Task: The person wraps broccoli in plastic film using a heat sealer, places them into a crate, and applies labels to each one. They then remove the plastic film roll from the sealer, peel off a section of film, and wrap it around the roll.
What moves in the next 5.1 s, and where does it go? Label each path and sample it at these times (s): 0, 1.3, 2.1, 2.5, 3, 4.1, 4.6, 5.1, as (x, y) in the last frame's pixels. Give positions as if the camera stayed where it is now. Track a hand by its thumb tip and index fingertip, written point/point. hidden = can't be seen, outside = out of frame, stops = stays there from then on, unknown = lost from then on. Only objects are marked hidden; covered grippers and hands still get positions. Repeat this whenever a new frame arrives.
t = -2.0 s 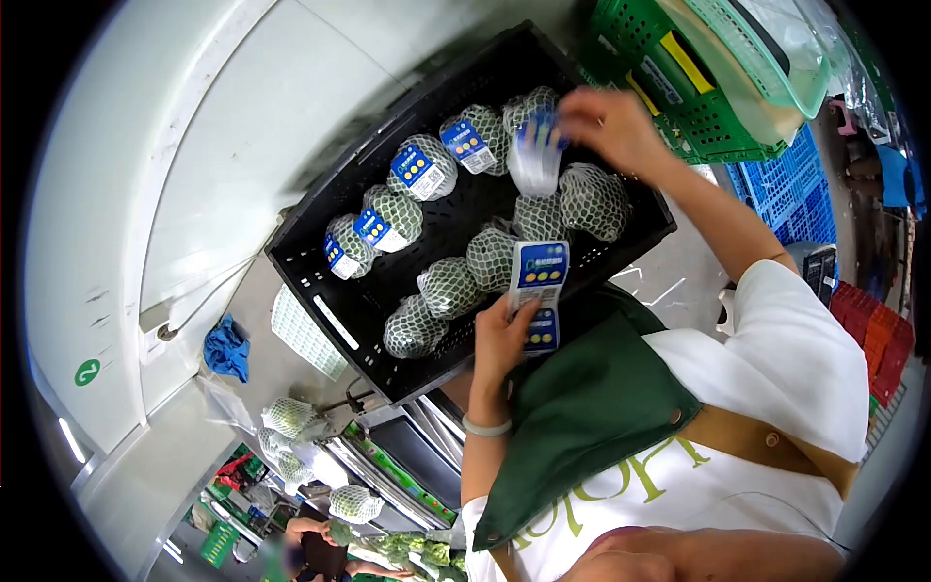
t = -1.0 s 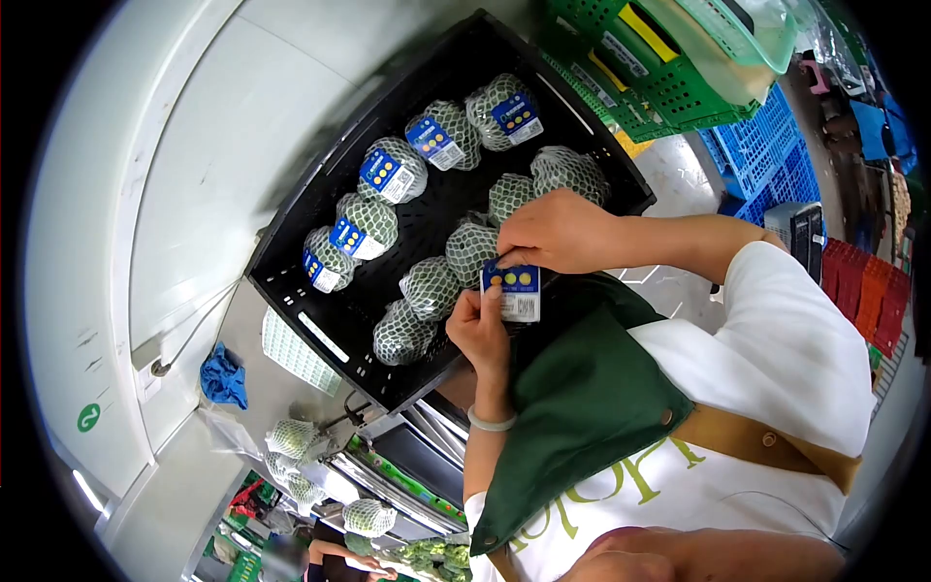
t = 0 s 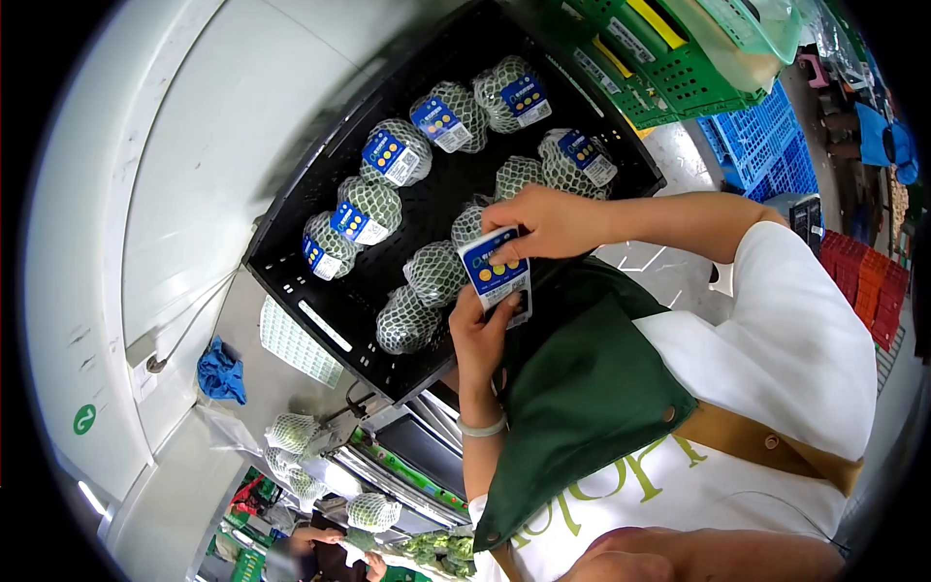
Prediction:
strip of blue labels: (503, 284) (458, 345) (413, 395) (423, 398) (427, 420) (434, 448) (408, 471) (417, 457)
blue and white label: (496, 266) (487, 236) stops
blue and white label: hidden (465, 329) (444, 276) stops
blue and white label: hidden hidden (420, 373) (445, 375) (365, 320) (404, 330) stops
blue and white label: hidden hidden hidden hidden (430, 397) (407, 436) (368, 444) (394, 450)
left hand: (510, 295)/(503, 280) (473, 343)/(465, 330) (433, 393)/(437, 386) (450, 384)/(441, 376) (454, 415)/(453, 409) (451, 420)/(448, 416) (436, 441)/(428, 432) (429, 426)/(435, 422)
right hand: (502, 267)/(497, 246) (463, 332)/(458, 315) (440, 270)/(435, 254) (437, 380)/(437, 363) (370, 335)/(368, 317) (390, 408)/(394, 398) (418, 445)/(389, 435) (427, 435)/(404, 435)

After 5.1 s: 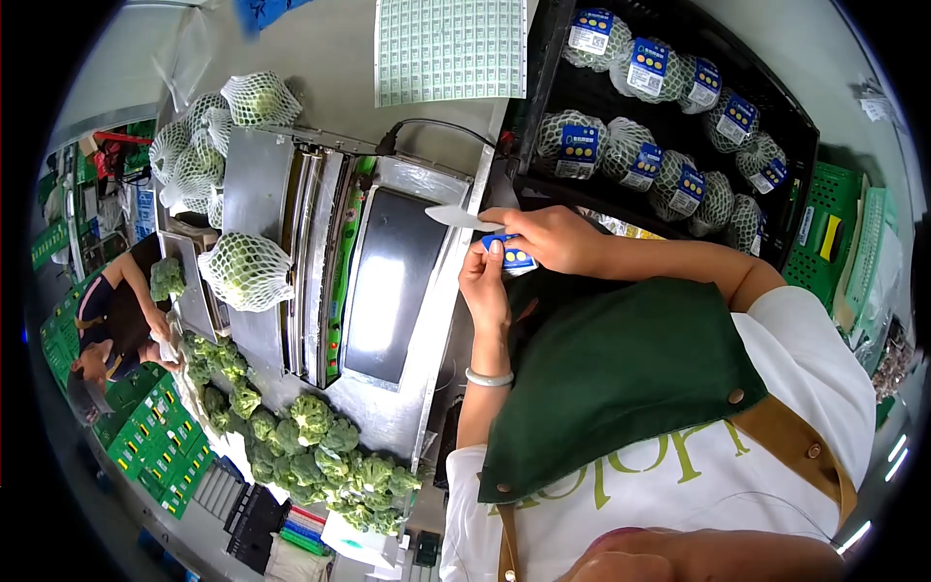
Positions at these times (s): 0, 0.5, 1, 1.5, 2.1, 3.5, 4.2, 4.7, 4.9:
strip of blue labels: (509, 255) (481, 225) (491, 222) stops
blue and white label: (463, 218) (549, 180) (769, 181) (754, 182) (730, 213) (723, 209) stops
sheet of small green stickers: (451, 44) (451, 44) (451, 44) (451, 44) (451, 44) (451, 44) (449, 50) outside (804, 148)
left hand: (489, 242)/(498, 245) (466, 225)/(482, 215) (512, 232)/(516, 244) (735, 233)/(753, 191) (727, 221)/(738, 184) (605, 23)/(594, 13) outside outside (784, 117)/(807, 106)
right hand: (511, 246)/(487, 218) (594, 203)/(584, 179) (779, 183)/(775, 169) (767, 187)/(758, 174) (742, 223)/(741, 204) (881, 389)/(897, 389) (883, 314)/(896, 285) (857, 230)/(873, 200) (833, 184)/(854, 149)

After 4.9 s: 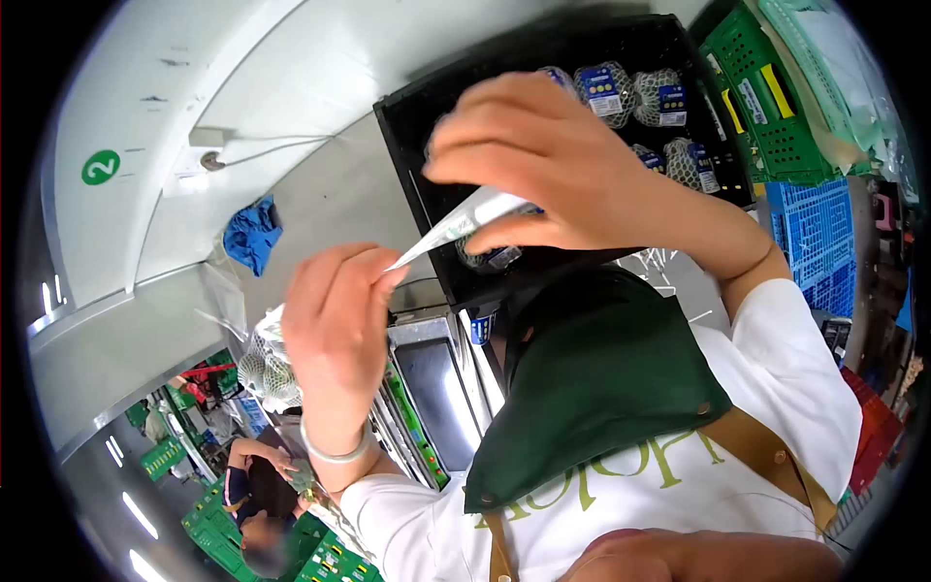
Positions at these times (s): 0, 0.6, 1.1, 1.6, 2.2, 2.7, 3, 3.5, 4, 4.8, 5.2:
sheet of small green stickers: (465, 221) (581, 251) (596, 243) (560, 249) (553, 261) (549, 270) (548, 272) (550, 273) (549, 273) (542, 269) (506, 285)
left hand: (390, 273)/(379, 263) (537, 208)/(522, 202) (561, 192)/(554, 187) (502, 211)/(494, 209) (501, 249)/(494, 244) (497, 275)/(490, 269) (496, 283)/(489, 276) (497, 286)/(491, 277) (499, 287)/(494, 279) (484, 279)/(477, 272) (454, 280)/(435, 262)
right hand: (494, 224)/(484, 166) (623, 185)/(653, 183) (609, 186)/(607, 153) (682, 82)/(681, 80) (636, 78)/(640, 67) (590, 71)/(589, 56) (586, 67)/(582, 57) (539, 78)/(535, 72) (521, 77)/(511, 67) (469, 122)/(454, 111) (494, 252)/(500, 235)

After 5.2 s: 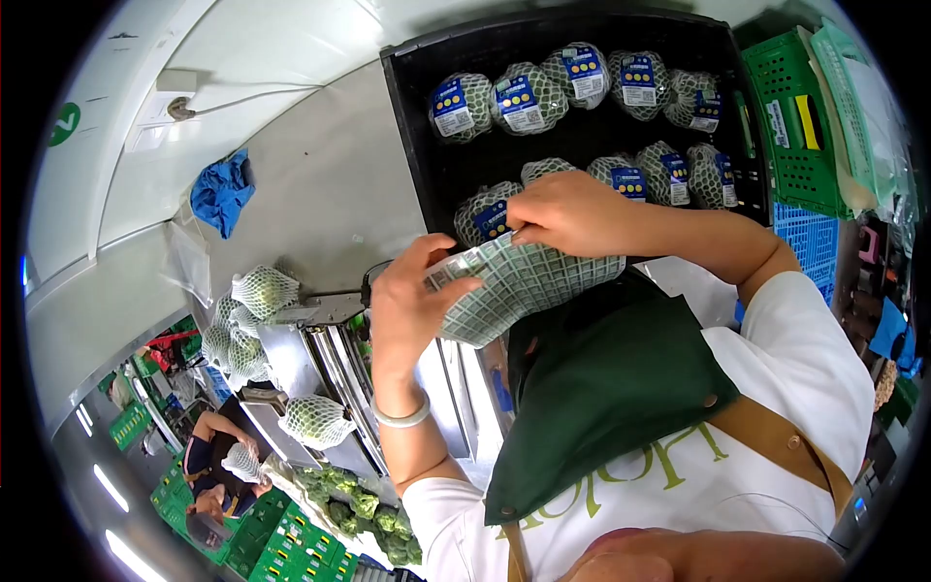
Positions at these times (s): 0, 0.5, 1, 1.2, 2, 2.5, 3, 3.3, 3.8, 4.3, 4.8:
sheet of small green stickers: (524, 284) (514, 287) (506, 296) (497, 297) (527, 318) (527, 308) (517, 311) (525, 300) (506, 296) (505, 293) (521, 283)
left hand: (469, 277)/(449, 253) (428, 282)/(420, 303) (417, 275)/(419, 290) (403, 277)/(406, 298) (437, 366)/(431, 363) (445, 350)/(440, 349) (450, 346)/(443, 338) (465, 328)/(460, 322) (478, 280)/(473, 279) (508, 248)/(499, 253) (492, 245)/(490, 250)
right hand: (521, 248)/(530, 228) (529, 250)/(522, 229) (490, 260)/(483, 256) (472, 271)/(467, 263) (429, 94)/(446, 88) (483, 216)/(490, 204) (549, 170)/(553, 158) (559, 180)/(566, 164) (533, 290)/(539, 272) (549, 261)/(550, 235) (627, 165)/(628, 164)

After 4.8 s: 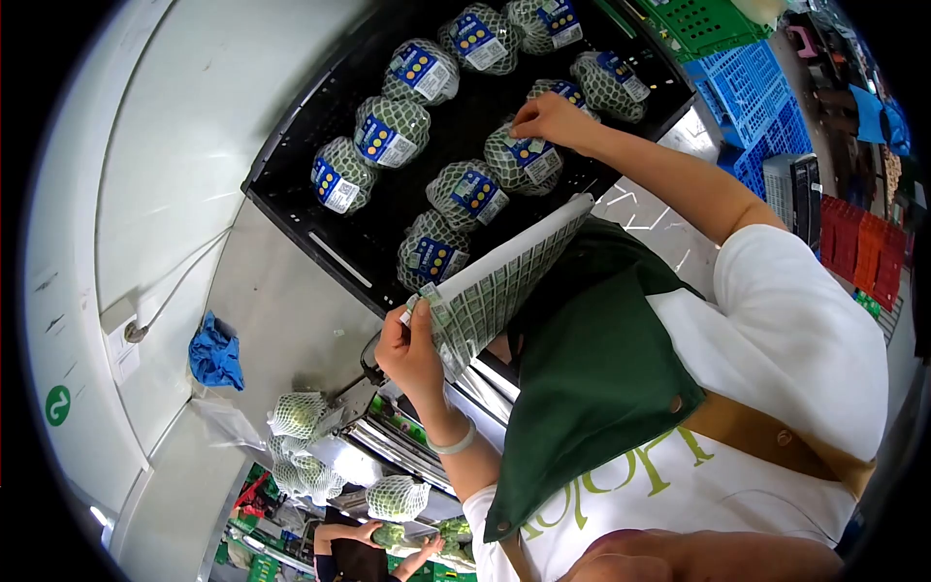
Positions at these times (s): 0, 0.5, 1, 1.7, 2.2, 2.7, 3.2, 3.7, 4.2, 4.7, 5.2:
sheet of small green stickers: (495, 288) (495, 282) (494, 274) (422, 309) (305, 360) (296, 321) stops
clear plastic film: hidden hidden hidden hidden hidden hidden hidden hidden hidden (419, 511) (441, 511)
wrapped broccoli in foam net: (560, 102) (560, 102) (560, 102) (560, 102) (560, 102) (560, 102) (560, 102) (560, 102) (564, 118) (558, 129) (551, 141)
wrapped broccoli in foam net: (544, 20) (544, 20) (544, 20) (544, 20) (544, 20) (544, 20) (536, 22) (519, 17) (531, 19) stops
left hand: (418, 303)/(422, 306) (419, 304)/(421, 305) (405, 296)/(425, 292) (308, 382)/(315, 361) (276, 452)/(277, 432) (270, 440)/(262, 460) (504, 50)/(461, 13) (508, 37)/outside (444, 78)/(425, 44) (431, 349)/(382, 357) (478, 499)/(480, 498)
right hand: (509, 132)/(512, 129) (522, 80)/(528, 74) (509, 112)/(501, 92) (592, 59)/(594, 56) (601, 50)/(603, 47) (584, 78)/(586, 36) (531, 28)/outside (537, 34)/outside (569, 126)/(534, 94) (494, 198)/(469, 191) (399, 460)/(381, 452)

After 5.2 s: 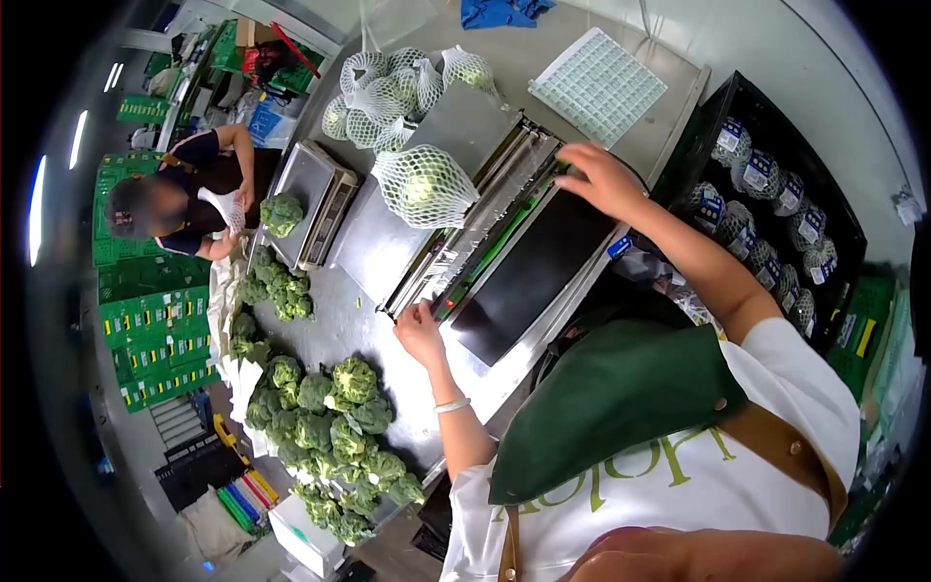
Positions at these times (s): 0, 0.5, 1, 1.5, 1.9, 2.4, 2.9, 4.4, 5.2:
broccoli in white foam net: (425, 186) (425, 186) (415, 185) (415, 189) (511, 259) (537, 267) (540, 282) (770, 176) (730, 150)
clear plastic film: (487, 240) (459, 239) (418, 197) (401, 191) (491, 230) (536, 253) (539, 270) (800, 168) (733, 136)
left hand: (423, 301)/(419, 305) (426, 297)/(430, 308) (381, 202)/(386, 204) (433, 222)/(399, 192) (471, 269)/(507, 268) (459, 310)/(478, 321) (519, 271)/(512, 270) (733, 192)/(732, 184) (721, 232)/(731, 206)
right hand: (563, 181)/(564, 160) (532, 178)/(543, 178) (423, 150)/(428, 141) (434, 192)/(448, 166) (543, 249)/(568, 254) (576, 206)/(596, 231) (527, 235)/(544, 242) (783, 195)/(790, 168) (725, 152)/(738, 123)

